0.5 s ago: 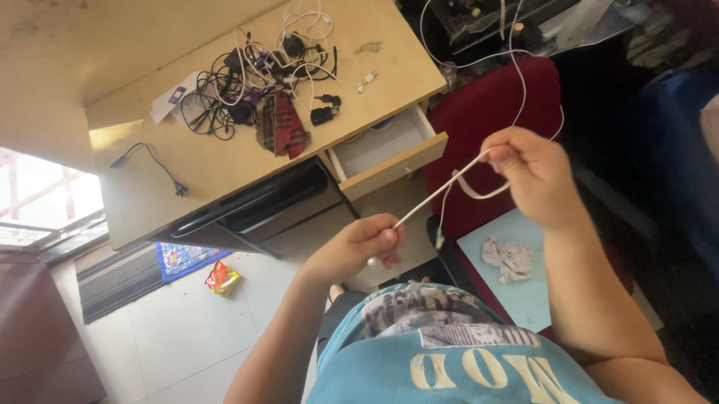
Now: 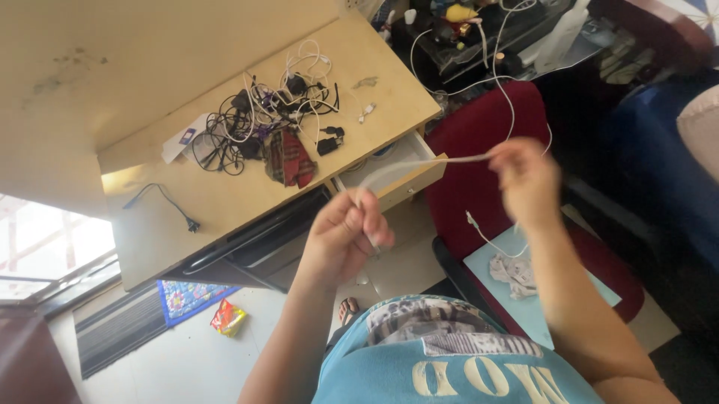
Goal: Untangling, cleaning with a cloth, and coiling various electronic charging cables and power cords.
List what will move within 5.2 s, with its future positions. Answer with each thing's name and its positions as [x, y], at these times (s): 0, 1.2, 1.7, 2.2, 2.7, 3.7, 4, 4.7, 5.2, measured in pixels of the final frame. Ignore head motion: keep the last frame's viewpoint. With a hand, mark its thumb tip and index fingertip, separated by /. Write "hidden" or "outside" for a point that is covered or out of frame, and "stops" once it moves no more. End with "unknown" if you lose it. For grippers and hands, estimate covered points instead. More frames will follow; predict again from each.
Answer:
white charging cable: [433, 162] [391, 232] [330, 173] [380, 209] [367, 208] [392, 244] [406, 243] [391, 228] [378, 223]
left hand: [365, 214]/[380, 209] [378, 236]/[399, 229] [332, 181]/[329, 154] [366, 204]/[400, 200] [383, 210]/[381, 189] [383, 217]/[403, 243] [400, 236]/[405, 229] [374, 220]/[381, 202] [365, 215]/[373, 211]
right hand: [500, 164]/[494, 158] [410, 214]/[411, 211] [391, 282]/[385, 283] [404, 218]/[396, 226] [390, 249]/[387, 234] [403, 233]/[400, 226] [401, 218]/[410, 212] [399, 216]/[391, 218] [383, 201]/[377, 210]

